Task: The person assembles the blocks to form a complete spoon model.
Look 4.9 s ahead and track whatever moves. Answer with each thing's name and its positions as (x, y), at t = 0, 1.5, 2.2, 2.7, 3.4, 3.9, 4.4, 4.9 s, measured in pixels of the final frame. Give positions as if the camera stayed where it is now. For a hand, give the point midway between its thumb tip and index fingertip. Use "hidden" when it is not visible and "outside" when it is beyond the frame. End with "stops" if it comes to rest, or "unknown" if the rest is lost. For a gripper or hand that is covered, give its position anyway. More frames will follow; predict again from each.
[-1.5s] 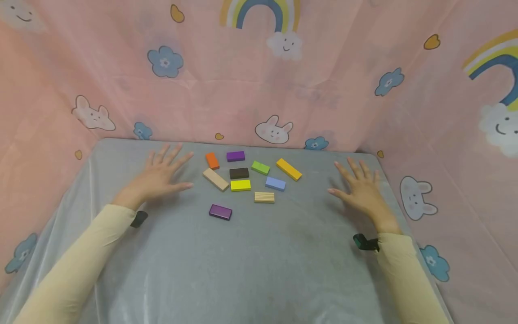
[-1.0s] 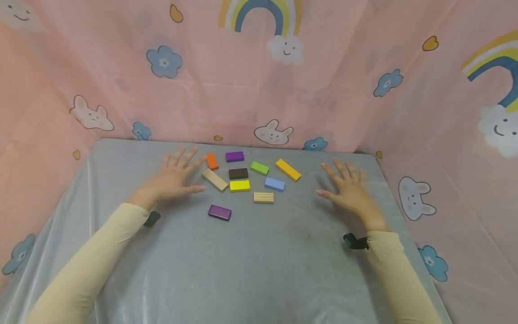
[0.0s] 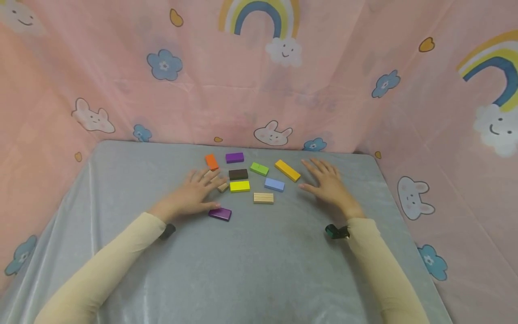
right hand: (308, 173) (300, 173) (300, 175) (297, 174) (295, 172) (295, 172) (294, 174) (299, 178)

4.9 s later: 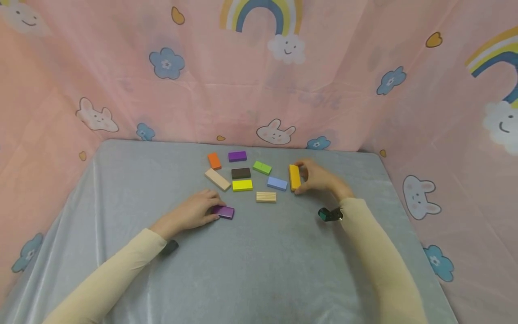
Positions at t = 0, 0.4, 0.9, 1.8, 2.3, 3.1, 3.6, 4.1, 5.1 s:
long golden yellow block: (295, 177) (293, 185) (280, 205) (268, 215) (272, 220) (264, 222) stops
dark purple block: (224, 212) (226, 211) (232, 209) (244, 206) (255, 204) (258, 196) (258, 197) (258, 198) (261, 202)
left hand: (232, 211) (233, 210) (239, 209) (250, 206) (263, 205) (266, 197) (266, 197) (266, 198) (269, 203)
right hand: (302, 177) (300, 187) (287, 206) (274, 213) (278, 220) (271, 222) (269, 224) (271, 228) (273, 234)

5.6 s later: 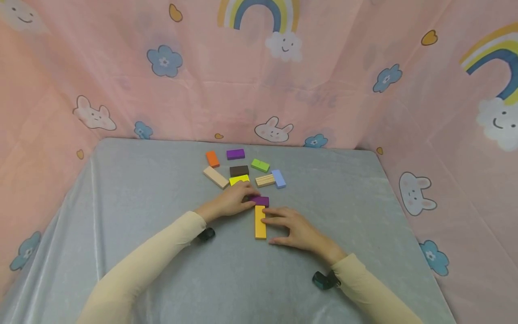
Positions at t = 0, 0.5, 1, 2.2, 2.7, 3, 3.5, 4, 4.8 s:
bright yellow block: (239, 179) (239, 179) (239, 179) (239, 179) (239, 179) (239, 179) (239, 180) (241, 185) (226, 212)
left hand: (266, 200) (264, 201) (265, 201) (265, 196) (257, 185) (250, 180) (247, 181) (248, 186) (236, 212)

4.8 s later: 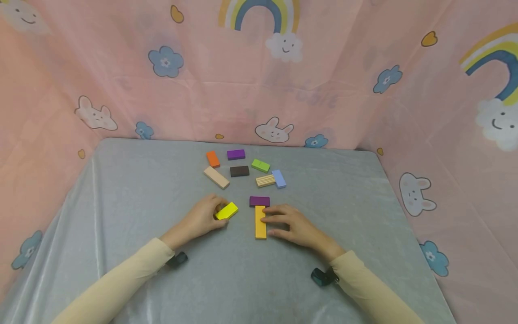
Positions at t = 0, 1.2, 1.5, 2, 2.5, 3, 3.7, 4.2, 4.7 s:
bright yellow block: (227, 212) (227, 213) (227, 213) (228, 213) (233, 220) (251, 246) (260, 251) stops
left hand: (237, 212) (237, 213) (237, 213) (238, 214) (242, 220) (259, 246) (268, 252) stops

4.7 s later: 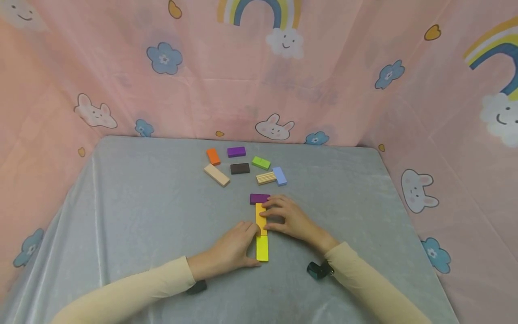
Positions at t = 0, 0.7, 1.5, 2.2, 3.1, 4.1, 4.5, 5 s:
orange block: (213, 156) (213, 156) (213, 156) (213, 156) (213, 155) (256, 231) (263, 273) (263, 277)
left hand: (268, 250) (268, 250) (254, 208) (222, 153) (224, 155) (265, 232) (273, 273) (273, 278)

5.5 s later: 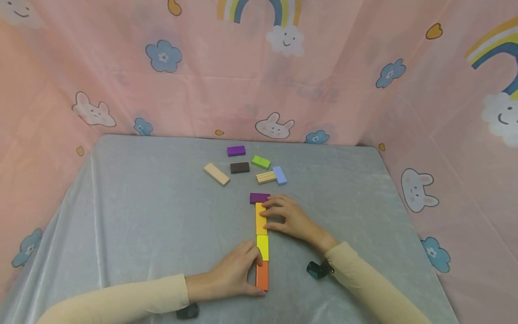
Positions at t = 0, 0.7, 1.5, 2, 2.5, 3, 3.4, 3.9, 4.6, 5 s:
long golden yellow block: (261, 219) (261, 216) (262, 208) stops
dark purple block: (260, 198) (259, 196) (261, 188) stops
bright yellow block: (263, 248) (263, 245) (262, 234) stops
orange block: (262, 275) (263, 272) (261, 261) stops
left hand: (271, 278) (269, 277) (273, 260) (275, 257) (275, 255) (275, 253) (275, 253) (273, 251) (274, 260) (274, 259)
right hand: (270, 221) (269, 219) (270, 210) (269, 209) (268, 208) (267, 205) stops

